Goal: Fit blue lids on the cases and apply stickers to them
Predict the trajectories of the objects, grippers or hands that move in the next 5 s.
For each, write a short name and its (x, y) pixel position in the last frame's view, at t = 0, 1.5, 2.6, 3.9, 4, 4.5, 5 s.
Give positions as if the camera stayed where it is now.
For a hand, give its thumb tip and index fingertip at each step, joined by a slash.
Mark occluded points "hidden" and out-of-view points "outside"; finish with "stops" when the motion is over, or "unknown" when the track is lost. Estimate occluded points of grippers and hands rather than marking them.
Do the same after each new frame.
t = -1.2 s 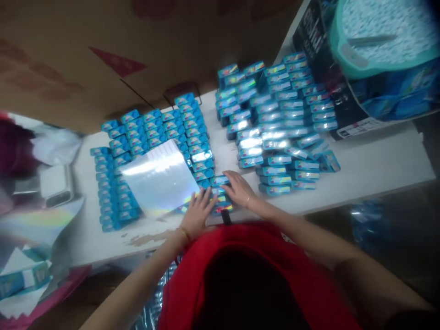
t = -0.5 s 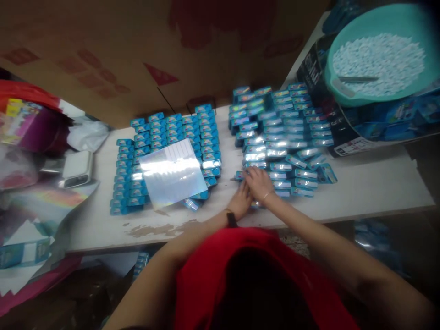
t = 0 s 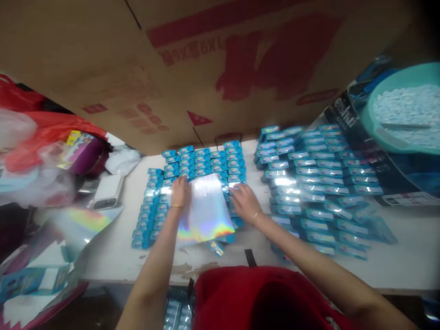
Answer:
holographic sticker sheet: (205, 210) (207, 218) (207, 218) (208, 216) (207, 215) (205, 197) (205, 197)
small sticker strip: hidden (201, 179) (232, 142) stops
small sticker strip: hidden hidden hidden hidden hidden (215, 169) (236, 147)
left hand: (190, 185)/(189, 178) (195, 178)/(191, 180) (227, 143)/(220, 138) (194, 197)/(197, 193) (194, 199)/(195, 197) (208, 168)/(206, 172) (230, 146)/(230, 148)
right hand: (232, 198)/(228, 190) (209, 175)/(209, 181) (241, 142)/(239, 142) (203, 190)/(204, 192) (203, 188)/(203, 191) (221, 166)/(223, 173) (245, 145)/(244, 149)

